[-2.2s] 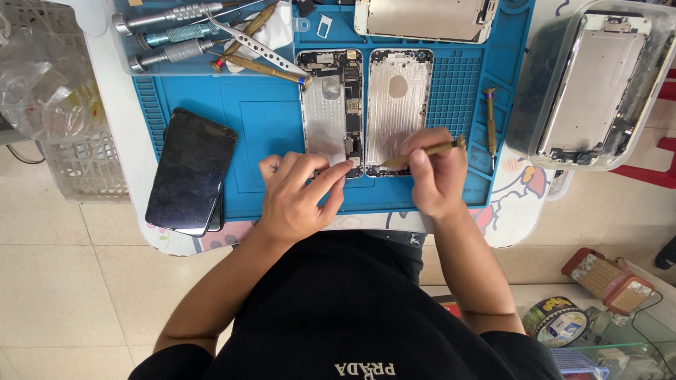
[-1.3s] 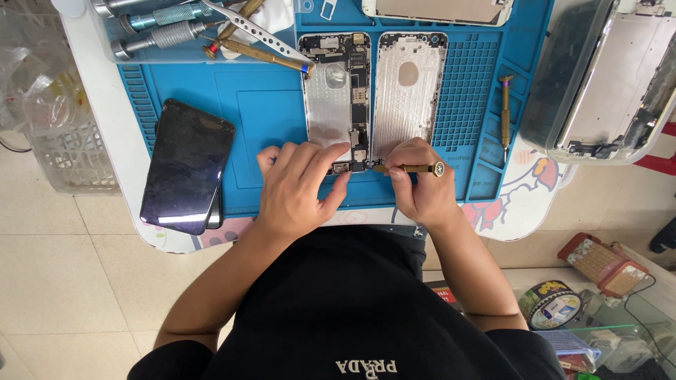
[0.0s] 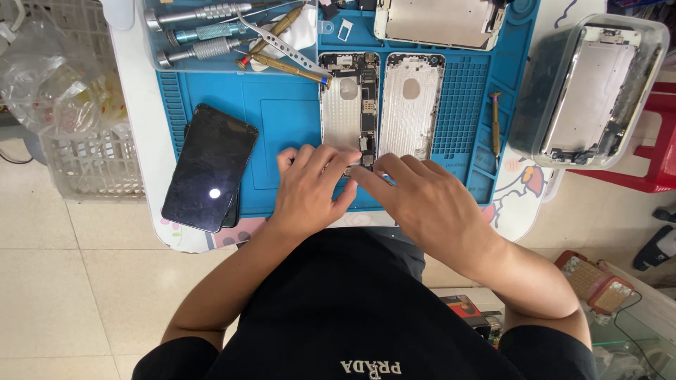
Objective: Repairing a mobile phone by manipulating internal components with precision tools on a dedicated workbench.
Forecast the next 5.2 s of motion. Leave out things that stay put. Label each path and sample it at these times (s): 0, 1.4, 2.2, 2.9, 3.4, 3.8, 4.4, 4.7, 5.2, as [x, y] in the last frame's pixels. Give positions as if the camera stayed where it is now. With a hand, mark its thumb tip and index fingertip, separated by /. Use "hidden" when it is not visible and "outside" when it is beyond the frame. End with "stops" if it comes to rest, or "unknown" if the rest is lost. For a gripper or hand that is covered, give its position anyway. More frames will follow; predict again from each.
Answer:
gold precision screwdriver: hidden hidden hidden [416, 170] [415, 165] [414, 168] [406, 166] stops
right hand: [385, 195]/[361, 164] [395, 200]/[380, 174] [387, 198]/[379, 174] [417, 169]/[421, 164] [413, 161]/[418, 158] [405, 172]/[409, 161] [391, 163]/[397, 160] stops

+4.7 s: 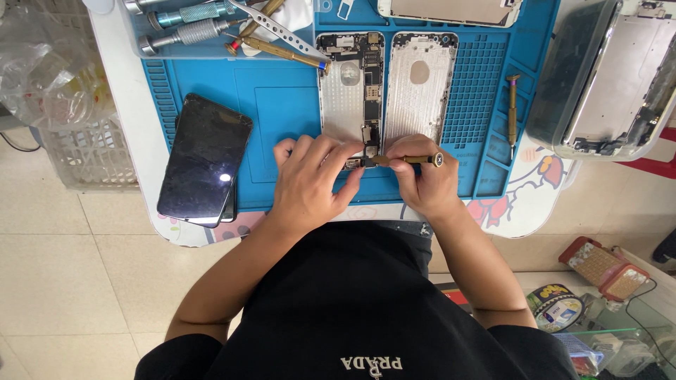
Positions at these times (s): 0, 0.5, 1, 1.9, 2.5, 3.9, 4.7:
gold precision screwdriver: [406, 159] [408, 159] [390, 179] hidden hidden [423, 163] [419, 159]
right hand: [389, 156]/[399, 152] [390, 154]/[399, 152] [370, 183]/[373, 170] [370, 186]/[355, 155] [376, 185]/[372, 166] [412, 162]/[418, 156] [405, 159]/[411, 154]

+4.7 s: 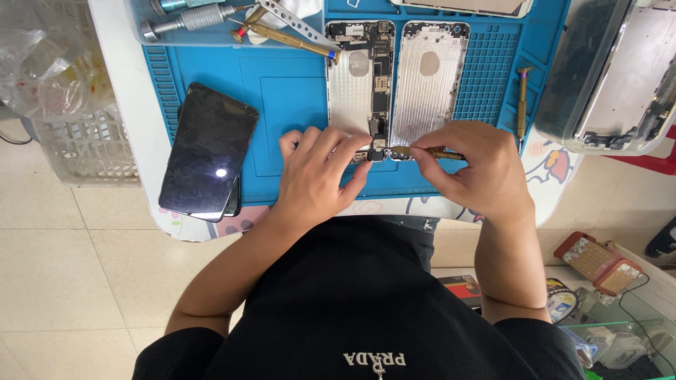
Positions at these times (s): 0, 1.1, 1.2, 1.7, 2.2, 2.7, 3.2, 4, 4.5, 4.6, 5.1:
gold precision screwdriver: [428, 152] [431, 135] [413, 153] [404, 154] [408, 143] [417, 138] [411, 137] [490, 138] [436, 168] [429, 170] [438, 161]
small black phone speaker module: [378, 141] [378, 141] [378, 141] [378, 141] [380, 145] [381, 147] [381, 149] [477, 150] stops
left hand: [367, 164]/[366, 138] [367, 164]/[366, 140] [367, 164]/[366, 139] [368, 164]/[366, 139] [367, 165]/[367, 137] [365, 161]/[366, 138] [366, 163]/[367, 138] [370, 162]/[375, 144] [361, 153]/[364, 131] [358, 150]/[360, 127] [375, 142]/[382, 118]
right hand: [414, 152]/[420, 146] [418, 145]/[418, 116] [392, 161]/[400, 122] [386, 159]/[392, 117] [392, 147]/[395, 121] [402, 139]/[404, 125] [393, 137]/[403, 130] [476, 137]/[481, 138] [428, 168]/[439, 155] [417, 170]/[425, 154] [428, 158]/[444, 148]

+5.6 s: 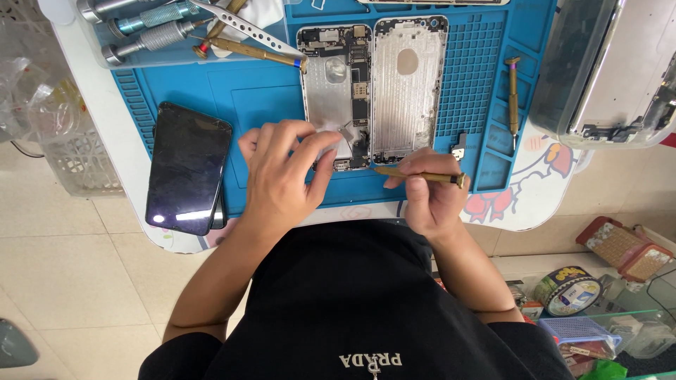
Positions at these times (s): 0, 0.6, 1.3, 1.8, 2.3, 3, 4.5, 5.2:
gold precision screwdriver: [420, 175] [393, 182] [383, 206] hidden hidden hidden hidden [403, 188]
left hand: [333, 153]/[337, 137] [334, 154]/[337, 140] [331, 157]/[337, 145] [330, 159]/[333, 149] [332, 161]/[336, 150] [331, 163]/[334, 152] [332, 162]/[335, 151] [339, 176]/[339, 158]
right hand: [410, 176]/[413, 168] [374, 179]/[385, 172] [362, 197]/[357, 185] [344, 187]/[361, 179] [351, 193]/[366, 178] [351, 188]/[353, 163] [356, 192]/[357, 169] [386, 196]/[390, 181]

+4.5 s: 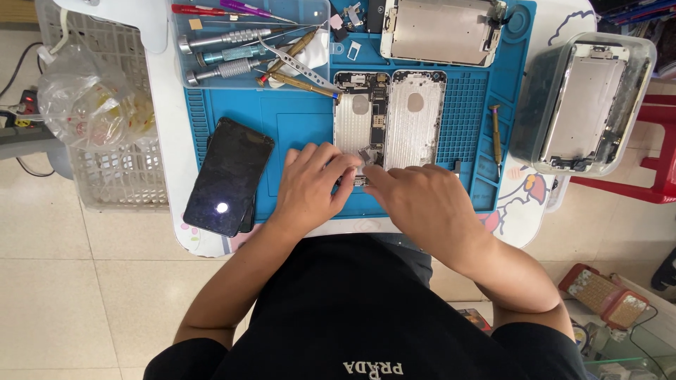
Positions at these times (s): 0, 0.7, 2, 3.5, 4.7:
gold precision screwdriver: hidden [416, 187] [402, 201] [405, 187] [391, 168]
left hand: [352, 172]/[356, 162] [358, 182]/[361, 166] [341, 187]/[359, 178] [342, 194]/[357, 177] [344, 201]/[356, 175]
right hand: [373, 196]/[373, 177] [402, 193]/[406, 180] [396, 195]/[395, 190] [391, 184]/[397, 180] [375, 171]/[382, 166]

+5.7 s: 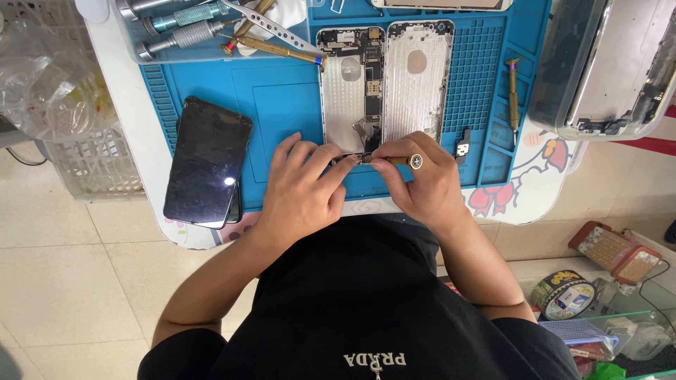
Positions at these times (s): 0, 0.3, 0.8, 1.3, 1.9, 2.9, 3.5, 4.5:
gold precision screwdriver: [395, 160] [397, 160] [394, 173] [387, 172] [380, 173] hidden hidden hidden
left hand: [337, 183]/[353, 159] [335, 182]/[352, 160] [331, 174]/[349, 163] [334, 169]/[346, 157] [333, 168]/[344, 155] [360, 210]/[353, 170] [366, 216]/[350, 167] [369, 214]/[347, 171]
right hand: [373, 159]/[384, 155] [375, 159]/[386, 156] [368, 170]/[380, 163] [362, 172]/[374, 163] [361, 177]/[365, 165] [344, 169]/[367, 164] [345, 173]/[359, 164] [359, 182]/[339, 166]

